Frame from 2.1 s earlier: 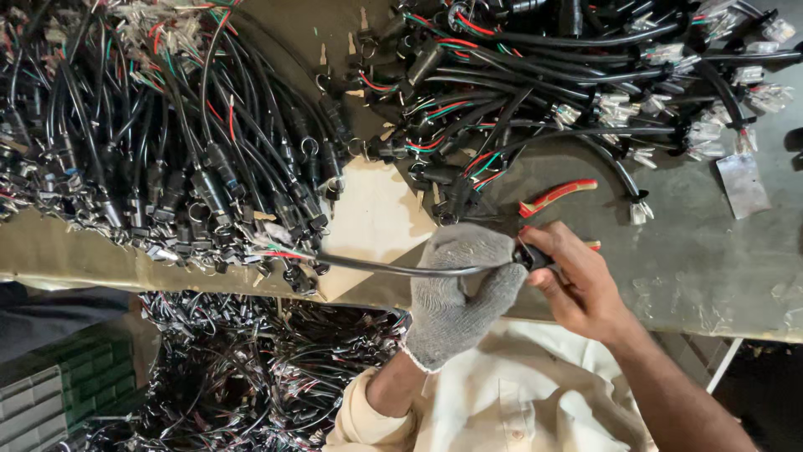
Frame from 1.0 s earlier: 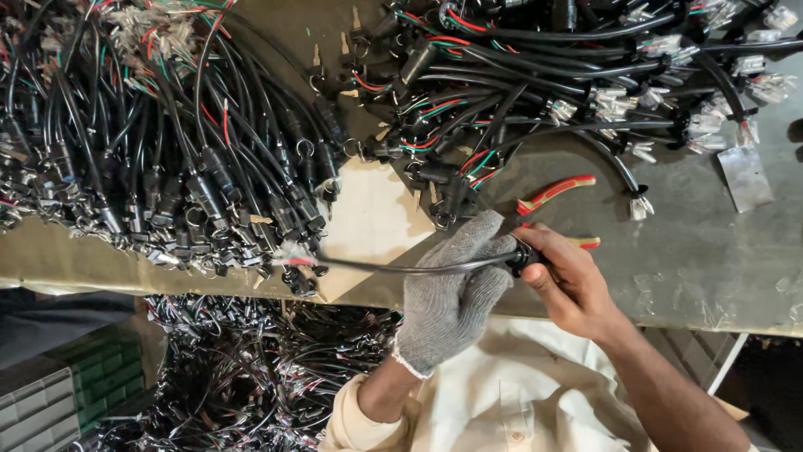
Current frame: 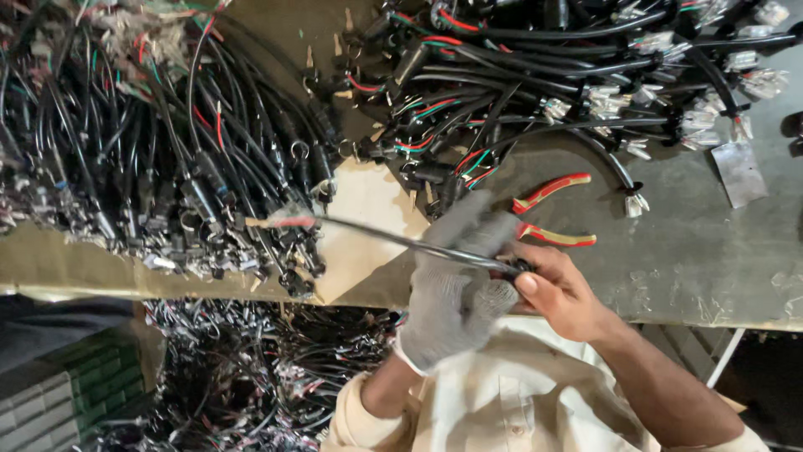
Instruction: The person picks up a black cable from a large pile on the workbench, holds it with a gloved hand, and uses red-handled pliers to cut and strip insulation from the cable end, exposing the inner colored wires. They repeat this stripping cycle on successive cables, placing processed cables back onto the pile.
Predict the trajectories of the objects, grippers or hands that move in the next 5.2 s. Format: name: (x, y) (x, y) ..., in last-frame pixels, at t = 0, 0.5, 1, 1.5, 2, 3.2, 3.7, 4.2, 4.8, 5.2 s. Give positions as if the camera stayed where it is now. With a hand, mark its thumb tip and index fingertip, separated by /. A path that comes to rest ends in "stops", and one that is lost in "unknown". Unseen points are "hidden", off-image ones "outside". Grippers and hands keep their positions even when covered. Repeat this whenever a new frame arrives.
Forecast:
black cable with key switch: (420, 246) (436, 320) (459, 181) (450, 161) (563, 186) (534, 260) (518, 274) (524, 266) (508, 267) (509, 270)
left hand: (513, 286)/(506, 231) (516, 341)/(528, 301) (515, 270)/(519, 239) (475, 279)/(477, 257) (502, 307)/(486, 236) (484, 301)/(485, 250) (483, 304)/(486, 256) (488, 304)/(484, 250) stops
right hand: (512, 276)/(504, 280) (524, 328)/(490, 309) (536, 259)/(525, 247) (515, 249)/(524, 191) (540, 275)/(522, 259) (522, 279)/(520, 249) (538, 269)/(531, 266) (520, 278)/(522, 258) (514, 276)/(504, 249) (502, 284)/(502, 257)

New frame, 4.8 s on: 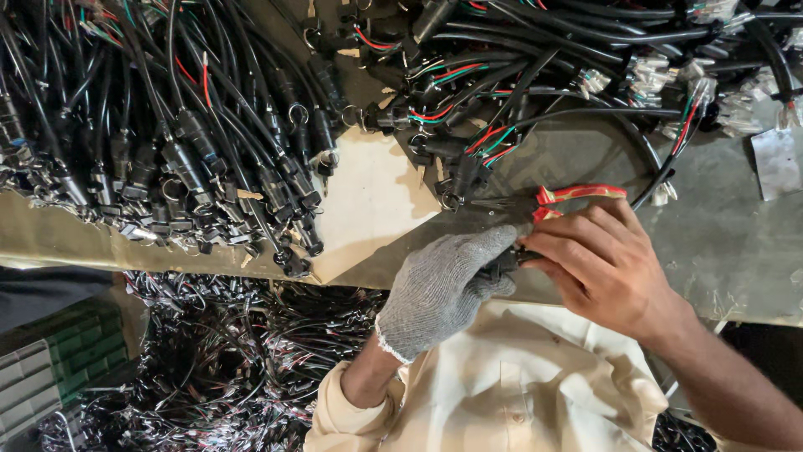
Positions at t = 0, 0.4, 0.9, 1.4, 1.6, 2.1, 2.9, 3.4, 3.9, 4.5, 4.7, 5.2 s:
black cable with key switch: (533, 256) (536, 259) (516, 266) (607, 185) (558, 192) (582, 203) (608, 240) (592, 210) (596, 217) (593, 207) (596, 206) (616, 268)
red-handled pliers: (547, 205) (547, 205) (547, 205) (547, 205) (547, 205) (621, 221) (553, 264) (556, 270) (560, 278) (567, 273) (567, 273) (560, 273)
left hand: (509, 293)/(509, 233) (508, 296)/(509, 233) (513, 296)/(505, 236) (487, 261)/(497, 247) (466, 271)/(484, 252) (511, 297)/(505, 235) (541, 316)/(539, 228) (523, 298)/(512, 230) (536, 296)/(524, 235) (536, 290)/(522, 239) (531, 288)/(522, 236) (550, 336)/(554, 265)
right hand: (537, 265)/(531, 236) (525, 274)/(529, 244) (531, 272)/(527, 253) (516, 254)/(542, 227) (535, 235)/(597, 185) (634, 226)/(598, 215) (543, 261)/(550, 236) (547, 280)/(550, 241) (544, 278)/(559, 257) (560, 274)/(576, 263) (553, 282)/(571, 257) (532, 268)/(558, 247)

